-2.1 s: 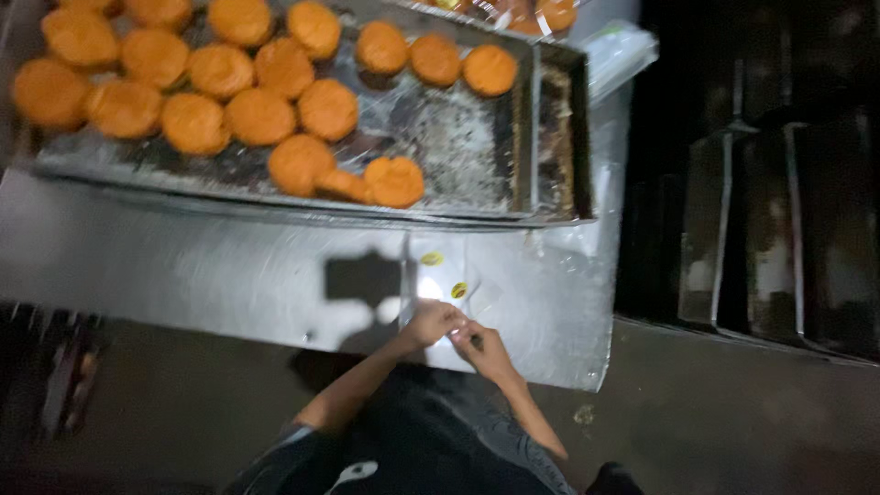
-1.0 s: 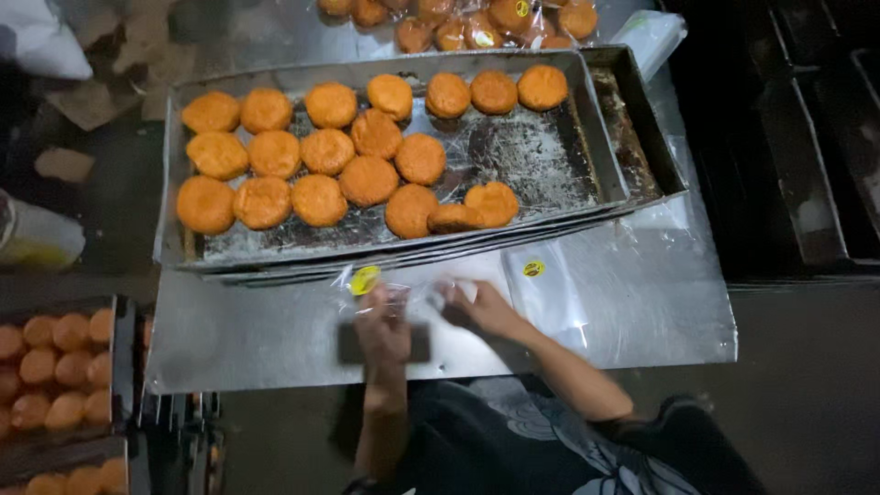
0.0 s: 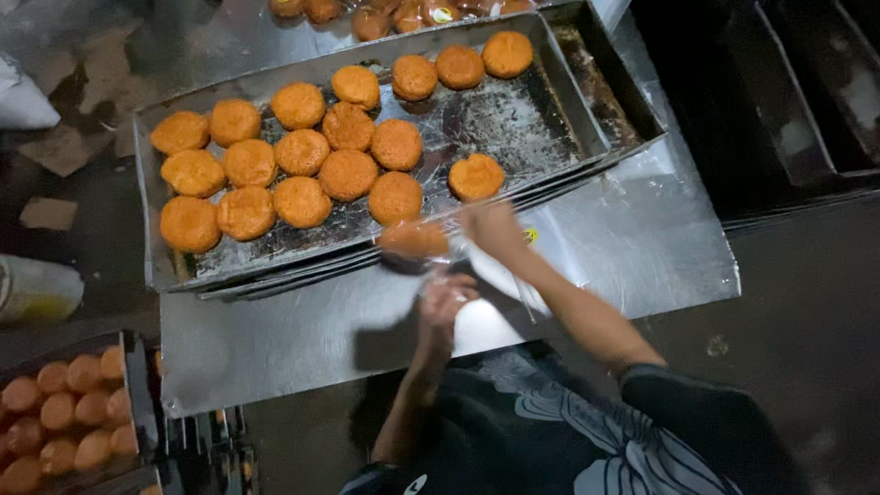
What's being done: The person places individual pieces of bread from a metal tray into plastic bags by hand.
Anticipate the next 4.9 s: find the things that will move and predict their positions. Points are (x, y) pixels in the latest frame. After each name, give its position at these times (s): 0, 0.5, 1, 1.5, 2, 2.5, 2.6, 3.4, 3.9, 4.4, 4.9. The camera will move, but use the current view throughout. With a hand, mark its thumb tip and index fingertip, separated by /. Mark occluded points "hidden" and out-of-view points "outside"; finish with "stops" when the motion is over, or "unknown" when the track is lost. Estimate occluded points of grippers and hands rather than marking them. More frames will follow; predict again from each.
round orange bun: (476, 177) (476, 177) (476, 177) (476, 177) (447, 208) (413, 289) (425, 278) hidden hidden hidden hidden
round orange bun: (396, 198) (396, 198) (396, 198) (396, 198) (396, 198) (396, 198) (396, 198) (396, 198) (396, 198) (351, 228) (313, 314)
clear plastic bag with yellow sticker: hidden hidden (567, 282) (526, 270) (334, 332) (382, 281) (399, 271) hidden hidden hidden hidden
clear plastic bag with yellow sticker: hidden hidden hidden hidden hidden hidden hidden (509, 289) (498, 287) (238, 371) (200, 331)
left hand: (458, 291)/(463, 274) (541, 349)/(539, 340) (584, 304)/(583, 297) (573, 296)/(569, 293) (322, 333)/(325, 321) (404, 312)/(382, 290) (409, 299)/(402, 268) (523, 293)/(519, 290) (511, 299)/(513, 292) (257, 356)/(270, 349) (267, 326)/(271, 303)
right hand: (452, 209)/(459, 217) (554, 267)/(551, 256) (583, 324)/(578, 319) (568, 268)/(549, 277) (450, 197)/(456, 178) (415, 282)/(434, 232) (427, 273)/(447, 231) (530, 330)/(523, 321) (510, 285)/(494, 281) (353, 246)/(359, 215) (307, 327)/(306, 264)

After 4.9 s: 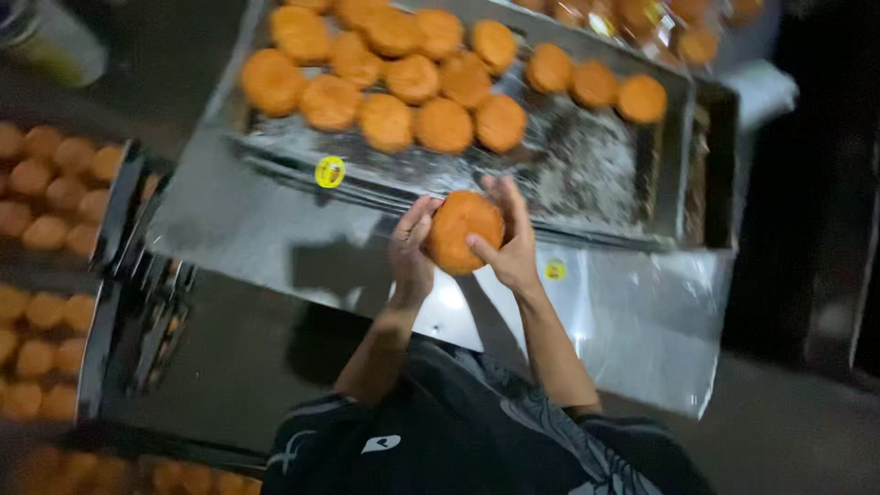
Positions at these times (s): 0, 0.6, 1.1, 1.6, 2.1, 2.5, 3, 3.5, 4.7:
round orange bun: (465, 232) (534, 296) (602, 291) (544, 252) hidden hidden hidden hidden hidden
round orange bun: (641, 99) (641, 99) (641, 99) (641, 99) (641, 99) (641, 99) (641, 99) (641, 99) (475, 217)
clear plastic bag with yellow sticker: (360, 193) (475, 222) (481, 190) (541, 235) hidden hidden hidden hidden hidden
clear plastic bag with yellow sticker: hidden hidden hidden hidden hidden (564, 318) (594, 301) (370, 246) (517, 217)
left hand: (423, 221)/(430, 203) (496, 226)/(506, 223) (484, 201)/(501, 193) (547, 273)/(544, 251) (569, 330)/(571, 323) (563, 309)/(558, 309) (607, 331)/(609, 322) (381, 246)/(385, 236) (519, 245)/(538, 239)
right hand: (471, 243)/(505, 186) (565, 299)/(562, 245) (613, 312)/(648, 274) (566, 262)/(620, 232) (607, 264)/(619, 234) (565, 362)/(563, 352) (608, 344)/(601, 341) (598, 165)/(600, 157) (535, 283)/(577, 253)

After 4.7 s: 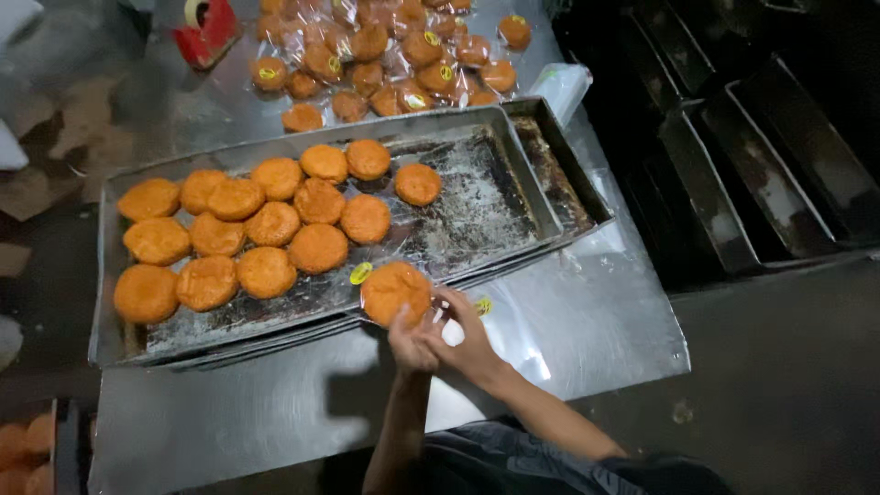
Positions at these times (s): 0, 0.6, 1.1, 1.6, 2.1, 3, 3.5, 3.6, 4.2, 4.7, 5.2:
round orange bun: (149, 199) (149, 199) (149, 199) (149, 199) (149, 199) (199, 175) (274, 347) (308, 351) hidden hidden hidden
round orange bun: (157, 239) (157, 239) (157, 239) (157, 239) (149, 238) (323, 230) (410, 225) stops
clear plastic bag with yellow sticker: hidden (511, 311) (530, 335) (356, 349) outside outside (221, 374) (266, 363) hidden hidden hidden
clear plastic bag with yellow sticker: hidden hidden hidden hidden hidden hidden hidden hidden hidden (513, 347) (439, 280)
left hand: (409, 308)/(424, 293) (524, 321)/(524, 321) (539, 345)/(534, 341) (416, 364)/(414, 362) outside/(136, 494) outside/(110, 492) (225, 408)/(229, 386) (291, 371)/(292, 353) (512, 366)/(508, 355) (522, 367)/(519, 364) (464, 351)/(458, 341)
right hand: (426, 339)/(440, 295) (520, 325)/(524, 338) (541, 347)/(543, 352) (383, 316)/(358, 315) (110, 276)/(89, 252) (209, 197)/(188, 170) (299, 358)/(246, 324) (311, 377)/(294, 306) (450, 229)/(451, 203) (522, 379)/(518, 373) (488, 298)/(449, 292)

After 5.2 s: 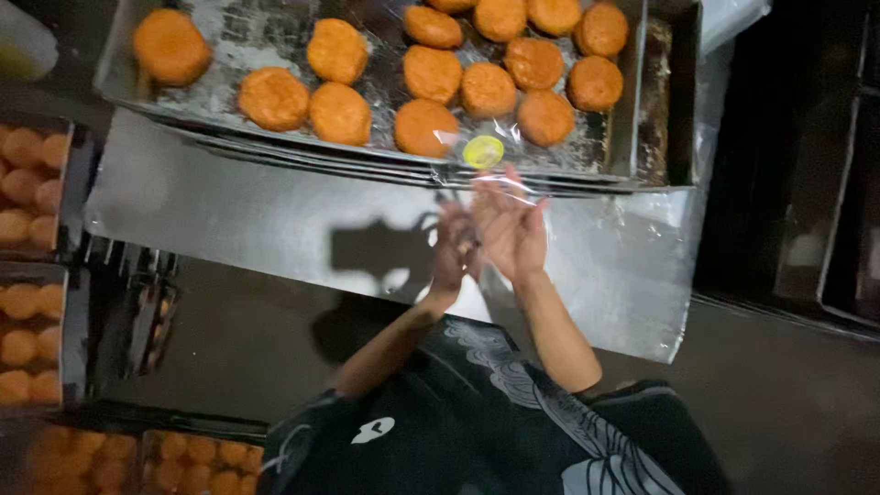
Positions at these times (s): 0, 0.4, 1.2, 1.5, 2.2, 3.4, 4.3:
round orange bun: (274, 98) (274, 98) (274, 98) (274, 98) (274, 98) (360, 208) hidden
round orange bun: (426, 128) (434, 124) (461, 208) hidden hidden hidden hidden
clear plastic bag with yellow sticker: (488, 168) (274, 207) (470, 206) hidden hidden hidden hidden
clear plastic bag with yellow sticker: hidden hidden hidden hidden (497, 247) (266, 201) hidden
left hand: (481, 250)/(478, 238) (278, 208)/(288, 199) (513, 279)/(517, 255) (554, 310)/(558, 295) (521, 280)/(520, 275) (322, 213)/(292, 173) (461, 292)/(464, 294)
right hand: (531, 210)/(492, 185) (440, 130)/(467, 96) (503, 193)/(501, 178) (548, 245)/(565, 206) (511, 255)/(504, 247) (344, 203)/(391, 144) (465, 289)/(470, 290)

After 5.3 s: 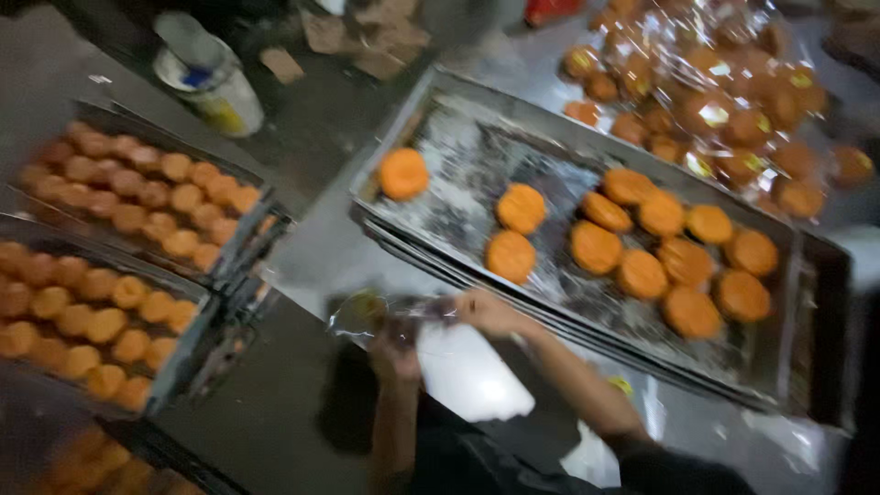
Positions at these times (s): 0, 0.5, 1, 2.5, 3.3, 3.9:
round orange bun: (692, 311) (692, 311) (692, 311) (692, 311) (692, 311) (651, 301)
round orange bun: (403, 173) (474, 210) (531, 329) hidden hidden hidden
clear plastic bag with yellow sticker: (385, 316) (268, 329) (536, 316) hidden hidden hidden
clear plastic bag with yellow sticker: hidden hidden hidden (634, 444) (624, 429) (483, 319)
left hand: (383, 329)/(394, 314) (265, 327)/(271, 315) (530, 338)/(558, 329) (643, 478)/(639, 462) (635, 473)/(637, 468) (496, 322)/(498, 319)
right hand: (446, 316)/(437, 314) (463, 225)/(474, 197) (539, 371)/(601, 353) outside/(623, 488) (629, 480)/(636, 466) (634, 330)/(661, 299)

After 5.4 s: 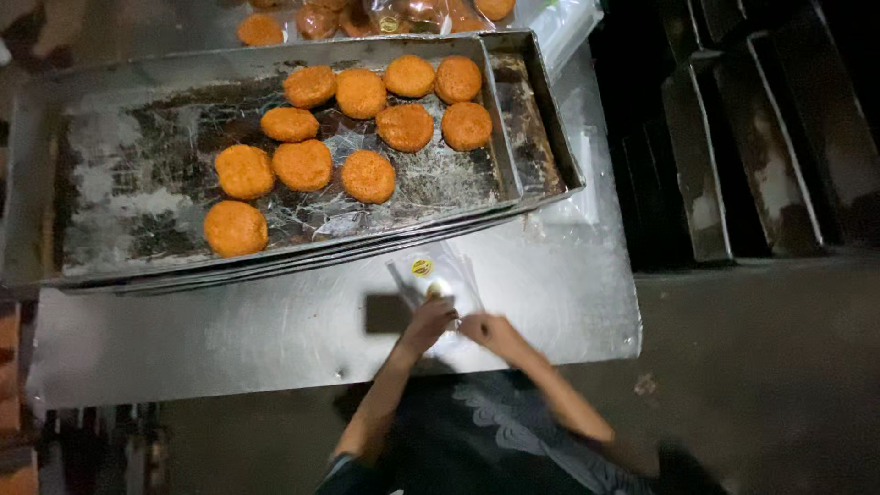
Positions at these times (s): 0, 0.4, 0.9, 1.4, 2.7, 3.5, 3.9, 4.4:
round orange bun: (458, 78) (458, 78) (458, 78) (458, 78) (458, 78) (446, 114) (395, 170) (289, 295)
clear plastic bag with yellow sticker: hidden hidden hidden hidden (408, 255) (142, 381) (92, 399) (260, 290)
stack of clear plastic bags: (435, 292) (446, 312) (438, 288) (452, 292) (439, 322) stops
left hand: (455, 320)/(458, 315) (445, 336)/(443, 334) (396, 284)/(384, 271) (443, 286)/(438, 271) (375, 302)/(361, 273) (164, 379)/(139, 361) (119, 381)/(113, 368) (270, 317)/(305, 272)
right hand: (459, 330)/(456, 321) (503, 342)/(502, 337) (476, 322)/(492, 287) (465, 289)/(479, 272) (454, 280)/(421, 258) (400, 127)/(416, 106) (372, 187)/(372, 160) (312, 342)/(319, 282)

